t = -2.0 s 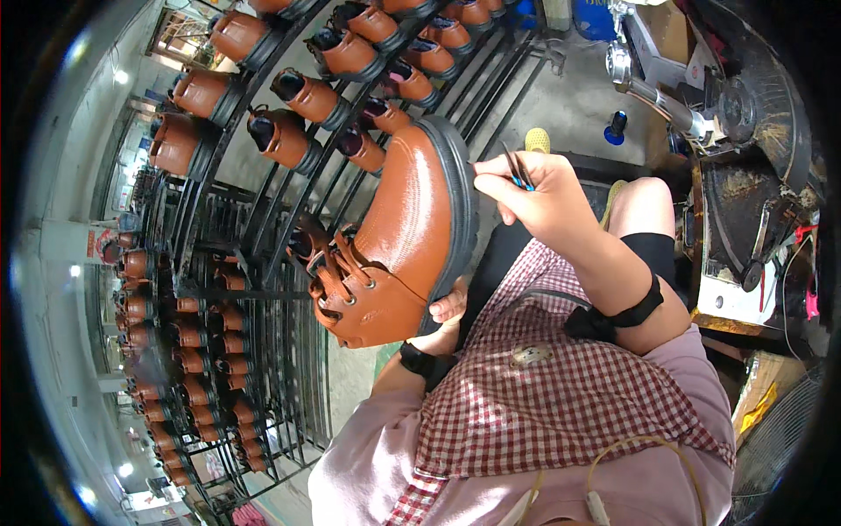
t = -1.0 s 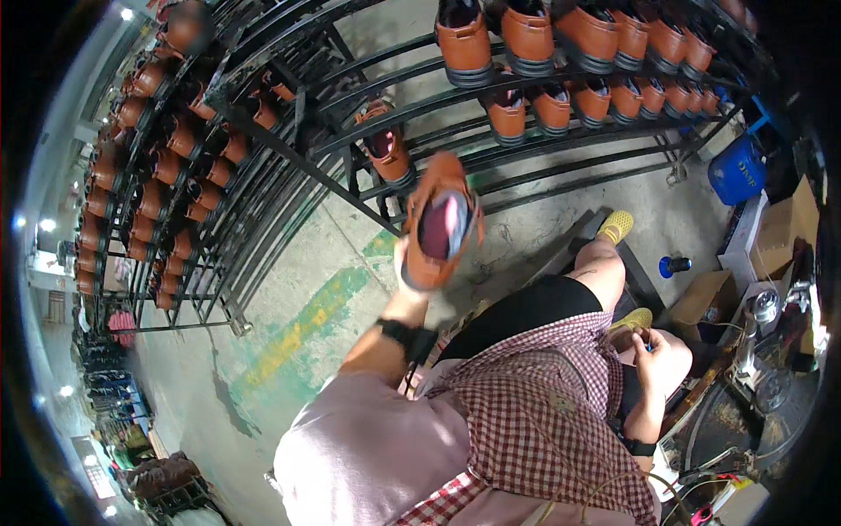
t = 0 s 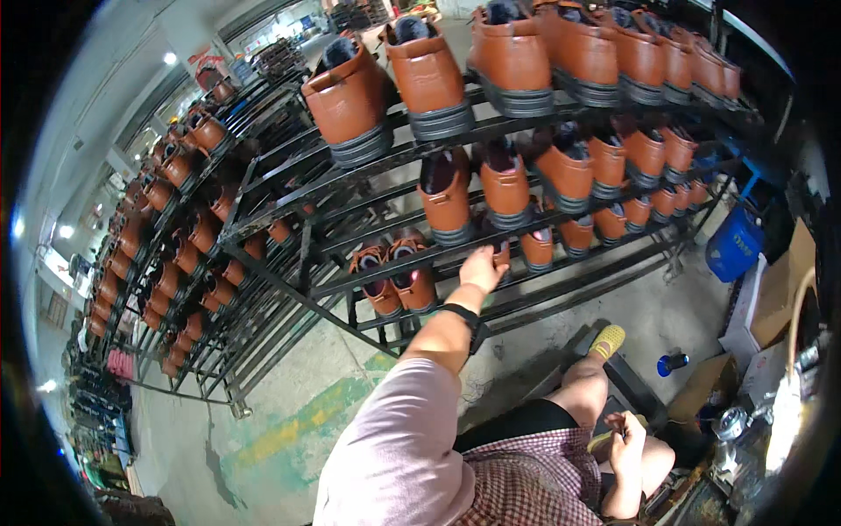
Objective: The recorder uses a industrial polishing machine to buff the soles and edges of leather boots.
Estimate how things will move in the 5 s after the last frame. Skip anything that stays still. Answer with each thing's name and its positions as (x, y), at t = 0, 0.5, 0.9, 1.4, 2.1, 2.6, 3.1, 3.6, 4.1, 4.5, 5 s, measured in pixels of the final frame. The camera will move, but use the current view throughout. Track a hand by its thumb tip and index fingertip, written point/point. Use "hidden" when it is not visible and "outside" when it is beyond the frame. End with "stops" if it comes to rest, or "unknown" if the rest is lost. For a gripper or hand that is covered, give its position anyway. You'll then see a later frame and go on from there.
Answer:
brown leather boot: (494, 243) (641, 399) (658, 431) (746, 431) (739, 431) (733, 434) (717, 466) (720, 446) (745, 440) (743, 427) (734, 411)
blue-handled thread snips: (622, 427) (642, 440) (661, 451) (717, 460) (715, 469) (717, 471) (732, 468) hidden hidden hidden hidden
left hand: (503, 264)/(491, 254) (619, 462)/(611, 447) (621, 411)/(628, 364) (724, 403)/(734, 376) (726, 373)/(723, 365) (717, 368)/(715, 363) (670, 486)/(682, 402) (709, 440)/(722, 379) (695, 471)/(716, 379) (722, 439)/(730, 387) (740, 353)/(740, 358)
right hand: (618, 433)/(611, 422) (634, 428)/(634, 425) (657, 446)/(649, 451) (715, 441)/(718, 435) (710, 443)/(707, 454) (713, 445)/(712, 456) (733, 441)/(724, 455) (727, 449)/(729, 432) (740, 440)/(757, 417) (735, 421)/(758, 401) (735, 418)/(753, 398)

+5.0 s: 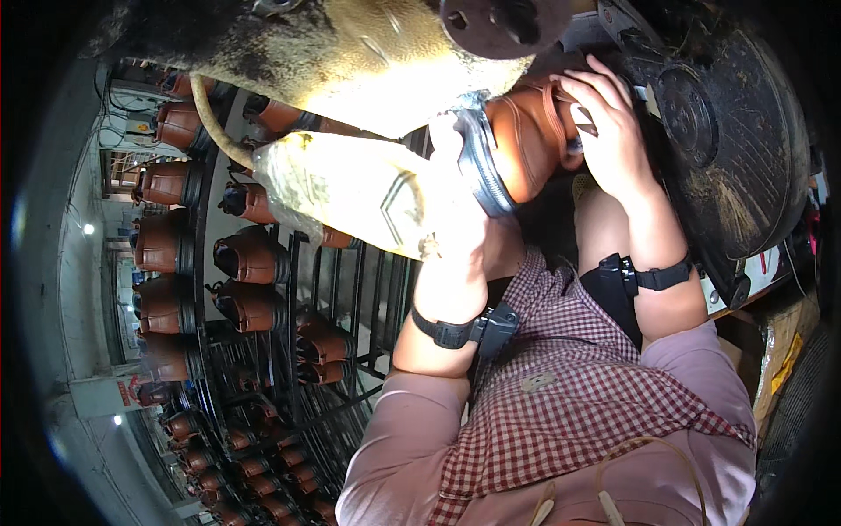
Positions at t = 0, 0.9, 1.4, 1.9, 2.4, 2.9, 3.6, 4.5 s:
brown leather boot: (515, 145) (553, 230) (548, 228) (525, 185) (527, 162) (401, 227) (447, 275) (412, 310)
blue-handled thread snips: hidden hidden hidden hidden (655, 218) (499, 260) hidden hidden
left hand: (432, 115)/(467, 99) (524, 220)/(490, 162) (497, 281)/(481, 194) (451, 174)/(442, 128) (471, 131)/(465, 111) (442, 265)/(364, 238) (417, 293)/(421, 229) (387, 320)/(398, 291)
right hand: (584, 111)/(563, 76) (619, 216)/(603, 164) (629, 207)/(594, 176) (612, 207)/(583, 168) (646, 216)/(640, 199) (486, 265)/(494, 248) (523, 260)/(526, 255) (553, 293)/(538, 250)

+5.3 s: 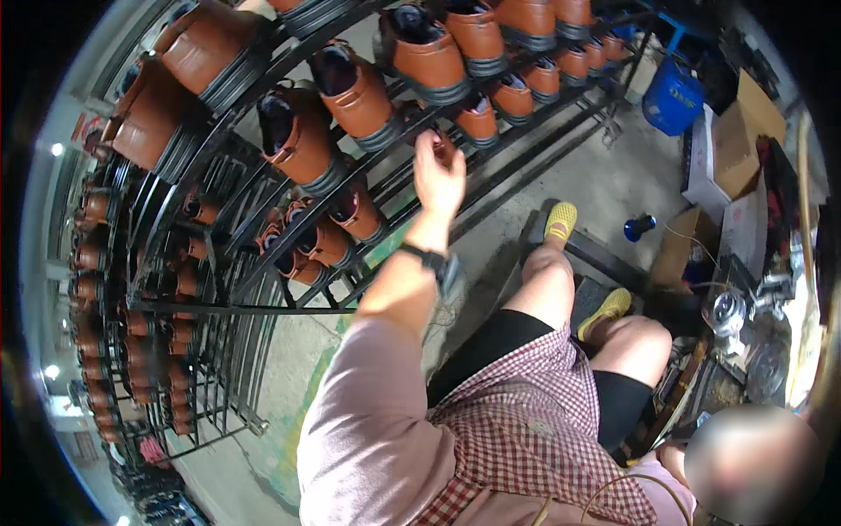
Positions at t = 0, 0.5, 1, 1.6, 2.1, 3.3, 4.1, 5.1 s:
brown leather boot: (436, 138) (600, 305) (601, 266) (701, 302) (702, 297) (673, 333) (699, 295) (679, 335)
blue-handled thread snips: hidden (622, 329) (693, 370) (715, 369) (727, 359) hidden hidden hidden
left hand: (457, 160)/(437, 146) (596, 357)/(581, 349) (600, 321)/(585, 239) (712, 290)/(708, 245) (699, 263)/(693, 230) (692, 394)/(683, 291) (682, 358)/(682, 269) (722, 230)/(729, 242)

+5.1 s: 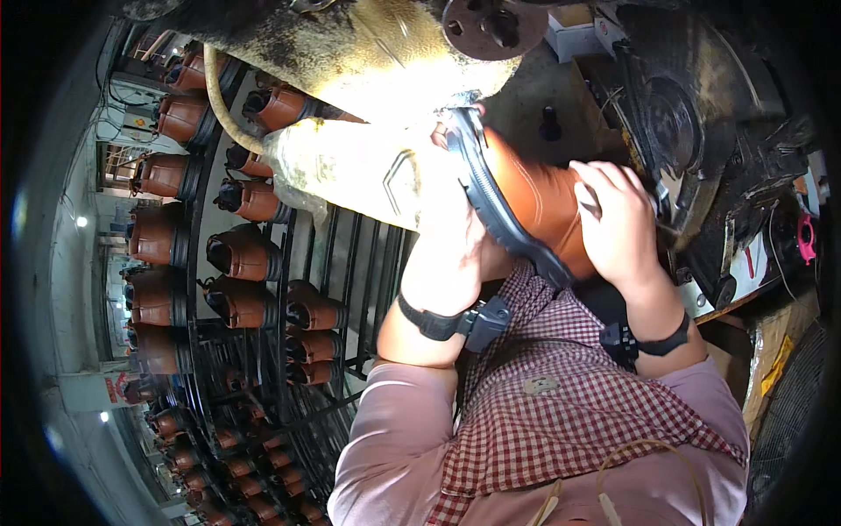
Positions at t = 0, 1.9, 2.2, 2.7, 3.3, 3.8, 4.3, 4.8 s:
brown leather boot: (532, 210) (512, 166) (493, 179) (367, 239) (390, 248) (396, 258) (317, 276) (317, 276)
brown leather boot: hidden hidden (323, 196) (323, 196) (323, 196) (323, 196) (323, 196) (368, 226)
blue-handled thread snips: hidden (621, 203) (593, 233) (470, 262) (523, 222) (527, 271) (539, 250) (549, 233)
left hand: (423, 117)/(453, 107) (450, 136)/(446, 119) (441, 195)/(407, 136) (459, 285)/(370, 241) (389, 301)/(361, 234) (367, 281)/(383, 256) (359, 240)/(363, 234) (382, 201)/(377, 216)
right hand: (582, 191)/(579, 166) (623, 182)/(598, 148) (591, 236)/(584, 209) (454, 261)/(463, 249) (497, 232)/(497, 217) (516, 278)/(506, 264) (539, 236)/(544, 238) (526, 231)/(523, 238)

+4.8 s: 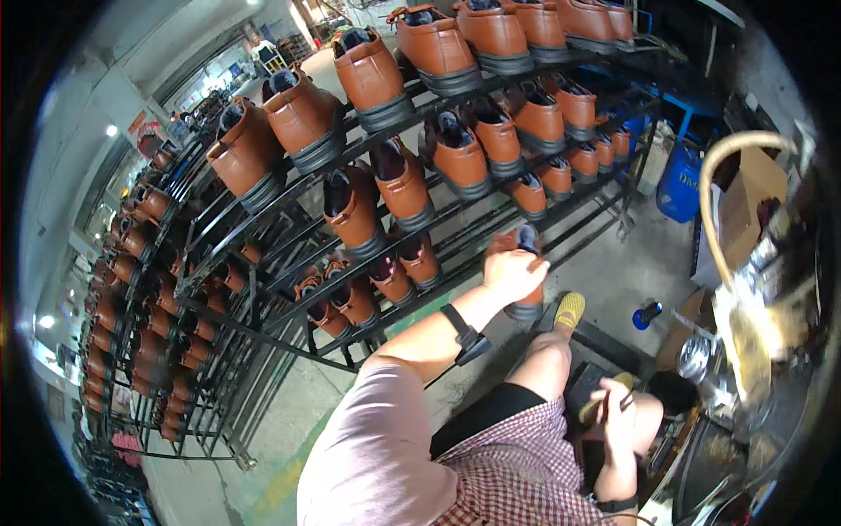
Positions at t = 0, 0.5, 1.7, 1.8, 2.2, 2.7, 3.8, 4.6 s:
brown leather boot: (518, 270) (594, 389) (699, 358) (703, 360) (685, 372) (664, 404) (691, 371) (689, 349)
blue-handled thread snips: (626, 400) (627, 406) (704, 404) (707, 403) (706, 412) (721, 396) hidden hidden
left hand: (546, 265)/(527, 269) (548, 387)/(565, 342) (695, 316)/(702, 297) (704, 308)/(712, 300) (662, 331)/(658, 308) (641, 451)/(640, 353) (675, 423)/(663, 320) (686, 299)/(696, 295)
right hand: (616, 386)/(605, 387) (607, 409)/(602, 403) (682, 385)/(693, 371) (684, 385)/(694, 373) (691, 387)/(696, 400) (707, 377)/(707, 376) (711, 371)/(726, 343) (706, 349)/(721, 325)

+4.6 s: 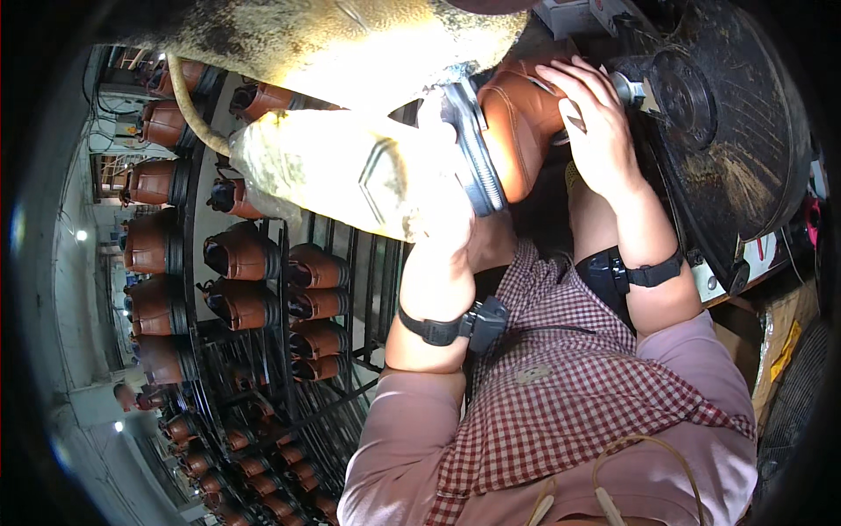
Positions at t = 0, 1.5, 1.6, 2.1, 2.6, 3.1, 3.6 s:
brown leather boot: (510, 138) (536, 212) (535, 206) (507, 153) (519, 136) (399, 192) (435, 220)
blue-handled thread snips: hidden hidden hidden hidden (636, 241) (478, 249) hidden
left hand: (423, 116)/(453, 88) (484, 247)/(439, 173) (478, 229)/(439, 156) (436, 151)/(410, 100) (435, 132)/(429, 88) (420, 270)/(348, 222) (384, 253)/(394, 209)
right hand: (563, 102)/(545, 68) (620, 205)/(593, 169) (620, 212)/(590, 173) (596, 212)/(575, 159) (629, 240)/(628, 198) (460, 246)/(464, 230) (473, 250)/(461, 239)

